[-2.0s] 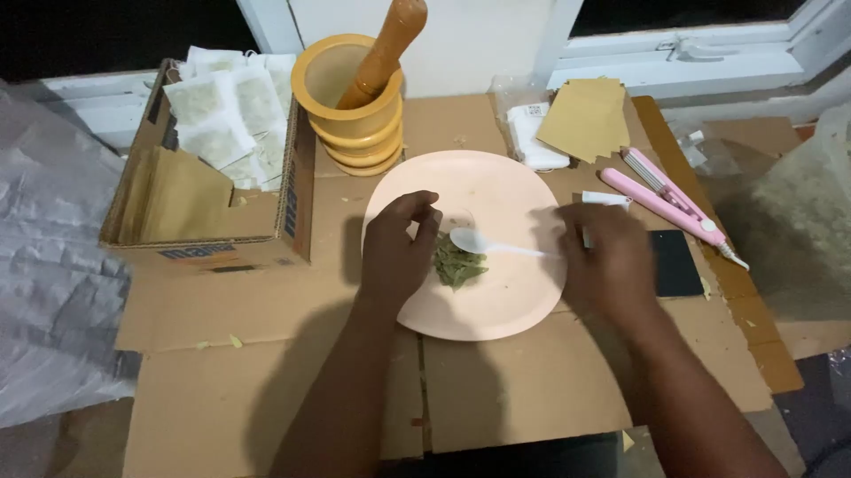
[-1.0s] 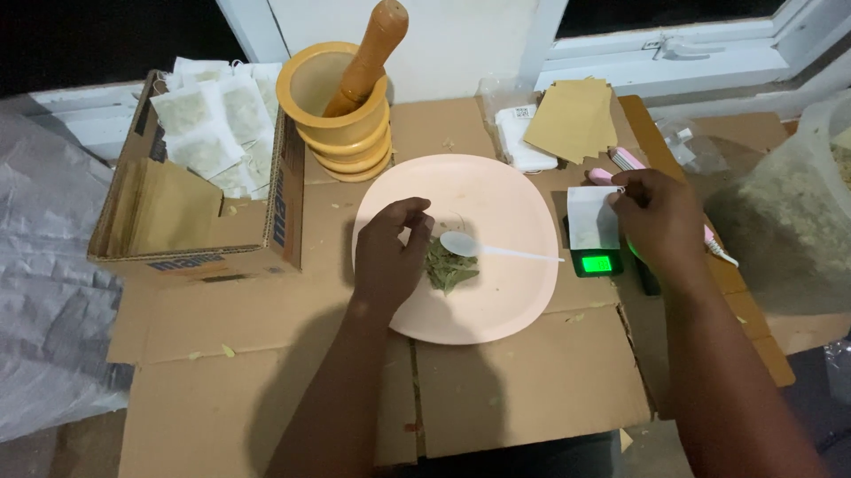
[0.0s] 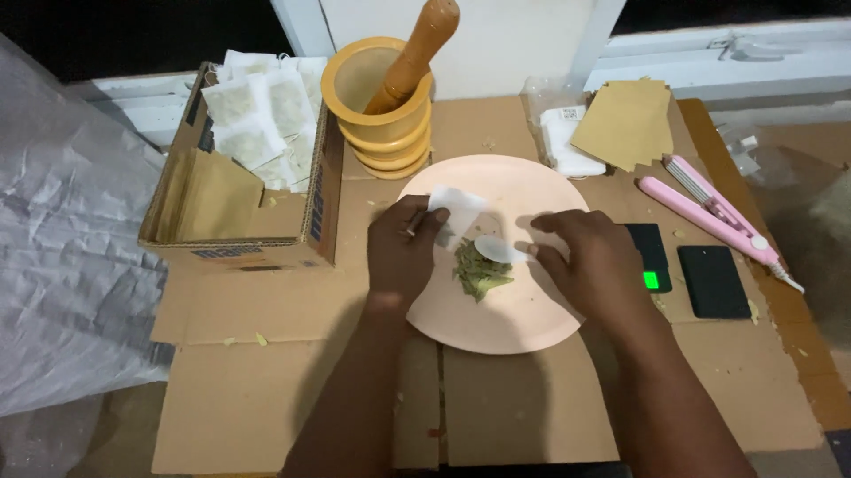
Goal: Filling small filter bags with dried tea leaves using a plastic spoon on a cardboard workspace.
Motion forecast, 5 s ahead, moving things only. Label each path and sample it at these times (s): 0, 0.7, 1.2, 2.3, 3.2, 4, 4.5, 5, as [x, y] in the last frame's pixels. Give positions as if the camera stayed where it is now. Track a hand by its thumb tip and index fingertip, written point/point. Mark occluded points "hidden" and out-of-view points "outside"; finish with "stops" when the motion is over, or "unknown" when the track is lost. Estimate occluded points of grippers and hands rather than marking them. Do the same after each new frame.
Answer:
white filter tea bag: [453, 215] [464, 218] [478, 224] [488, 221] [486, 215] [456, 203] [429, 179] [437, 189]
white plastic spoon: [524, 255] [545, 204] [530, 218] [524, 224] [523, 224] [529, 210] [525, 234] [527, 242]
left hand: [440, 210]/[439, 208] [442, 215]/[445, 215] [458, 225]/[460, 221] [454, 228]/[453, 201] [451, 218]/[450, 197] [424, 211]/[422, 182] [416, 205]/[406, 175] [440, 211]/[429, 199]
right hand: [541, 245]/[537, 219] [569, 217]/[570, 206] [561, 223]/[552, 213] [541, 227]/[534, 218] [541, 227]/[537, 215] [556, 216]/[555, 203] [553, 239]/[542, 226] [534, 221]/[533, 201]

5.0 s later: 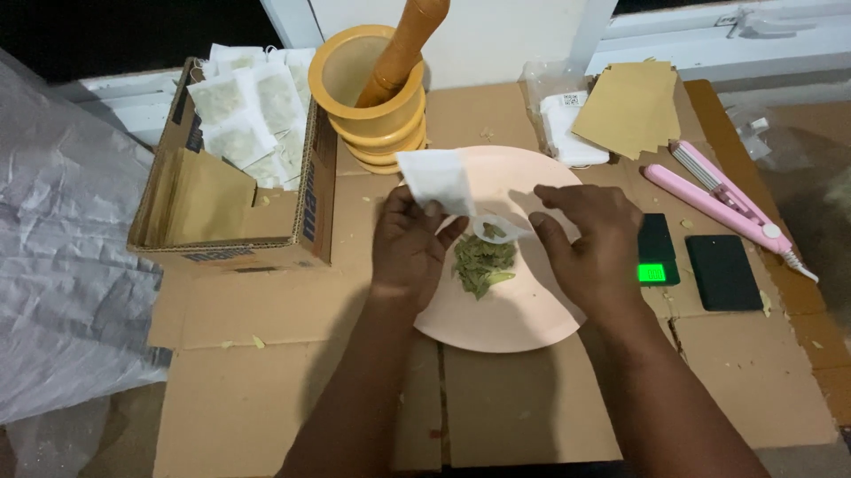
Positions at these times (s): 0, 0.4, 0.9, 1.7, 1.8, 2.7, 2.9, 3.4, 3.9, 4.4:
white filter tea bag: [436, 182] [512, 219] [510, 228] [672, 211] [669, 213] [653, 222] stops
left hand: [439, 204]/[428, 192] [488, 228]/[489, 221] [485, 226]/[492, 218] [453, 213]/[461, 198] stops
right hand: [539, 213]/[537, 192] [535, 209]/[529, 208] [526, 215]/[520, 206] [708, 192]/[704, 176] [706, 195]/[701, 182] [728, 197]/[732, 176] [769, 198]/[768, 176] [767, 199]/[770, 174] [762, 199]/[764, 174] [748, 199]/[748, 176]

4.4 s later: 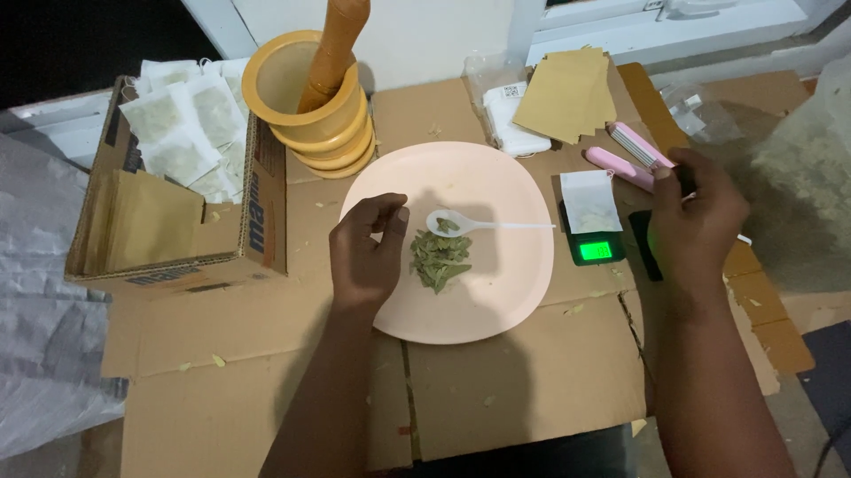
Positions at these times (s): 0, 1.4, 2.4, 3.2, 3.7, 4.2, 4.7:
white filter tea bag: [590, 202] [517, 191] [402, 200] [405, 210] [413, 215] [416, 218] [423, 206]
white plastic spoon: [484, 224] [484, 224] [477, 226] [478, 185] [479, 188] [471, 201] [471, 203]
left hand: [400, 213]/[404, 200] [431, 219]/[422, 190] [384, 205]/[377, 193] [375, 202]/[382, 195] [388, 210]/[394, 202] [391, 211]/[395, 206] [413, 225]/[397, 177]
right hand: [670, 172]/[669, 151] [546, 183]/[555, 149] [500, 231]/[495, 222] [510, 190]/[503, 183] [515, 189]/[503, 183] [500, 203]/[491, 200] [503, 204]/[492, 196]

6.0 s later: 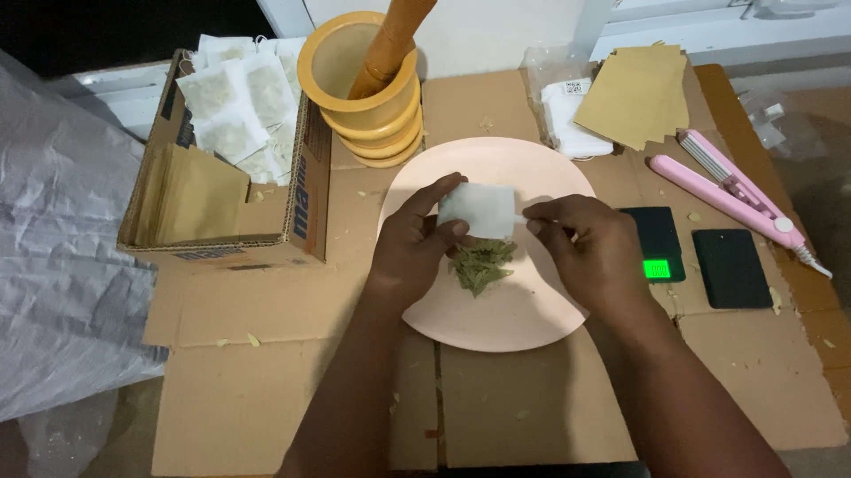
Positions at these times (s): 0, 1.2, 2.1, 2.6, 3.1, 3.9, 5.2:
white filter tea bag: [477, 211] [457, 197] [431, 213] [441, 221] [496, 217] [593, 201] [659, 219]
left hand: [464, 220]/[455, 181] [442, 216]/[431, 176] [449, 220]/[415, 157] [491, 230]/[405, 152] [485, 241]/[464, 168] [463, 221]/[467, 201] [468, 225]/[469, 204]
right hand: [535, 212]/[528, 203] [550, 204]/[541, 200] [550, 204]/[545, 200] [510, 222]/[508, 200] [532, 211]/[529, 203] [622, 179]/[623, 166] [703, 183]/[703, 179]

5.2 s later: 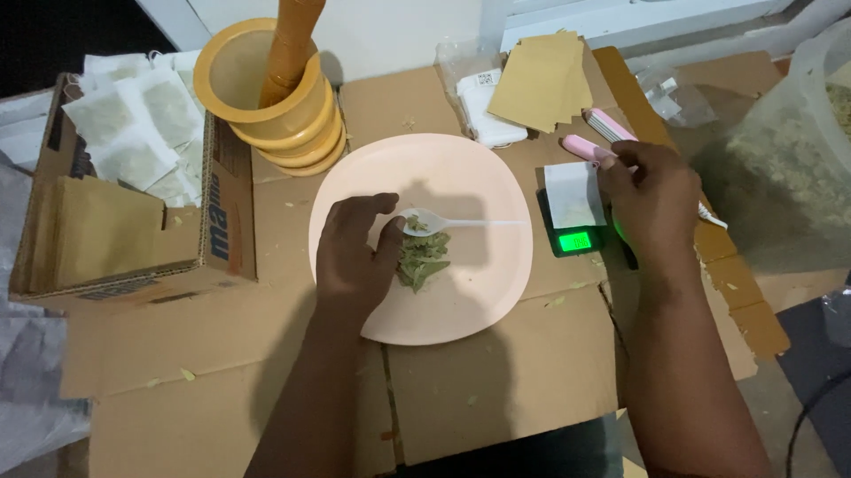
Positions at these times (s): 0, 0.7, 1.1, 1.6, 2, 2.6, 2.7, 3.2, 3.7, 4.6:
white filter tea bag: [574, 195] [575, 196] [575, 196] [575, 196] [575, 196] [575, 196] [575, 196] [572, 197] [557, 170] [368, 210]
left hand: [395, 222]/[394, 202] [391, 221]/[388, 200] [393, 221]/[390, 199] [393, 223]/[388, 202] [393, 222]/[389, 199] [392, 222]/[388, 200] [392, 222]/[388, 201] [392, 222]/[389, 199] [402, 221]/[399, 202] [361, 206]/[346, 198]
right hand: [606, 157]/[607, 154] [645, 148]/[639, 137] [648, 147]/[637, 138] [644, 149]/[634, 138] [630, 155]/[624, 144] [627, 156]/[626, 141] [611, 159]/[618, 143] [599, 170]/[584, 156] [591, 155]/[591, 135] [454, 219]/[444, 197]

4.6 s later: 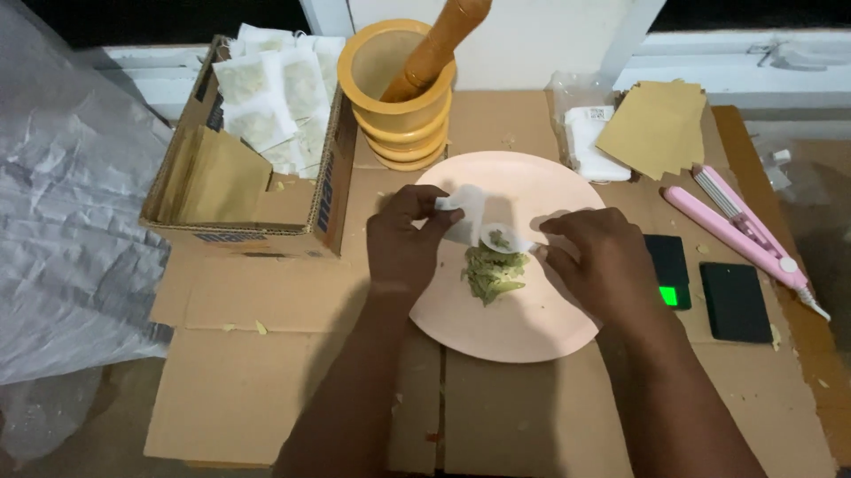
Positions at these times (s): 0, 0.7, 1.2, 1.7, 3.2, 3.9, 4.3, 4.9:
white filter tea bag: [461, 215] [480, 243] [494, 251] [497, 248] [516, 240] [581, 221] [689, 233] [664, 249]
white plastic spoon: [531, 246] [559, 206] [547, 207] [545, 209] hidden [529, 252] stops
left hand: [458, 210]/[444, 199] [471, 230]/[475, 214] [484, 231]/[485, 214] [483, 229]/[484, 211] [503, 228]/[505, 219] [499, 223]/[494, 207] [489, 225]/[490, 210] [491, 225]/[491, 211]
right hand: [547, 243]/[543, 220] [585, 211]/[580, 199] [573, 213]/[567, 206] [571, 213]/[566, 205] [533, 234]/[531, 225] [621, 204]/[614, 192] [716, 213]/[699, 211] [692, 235]/[691, 227]

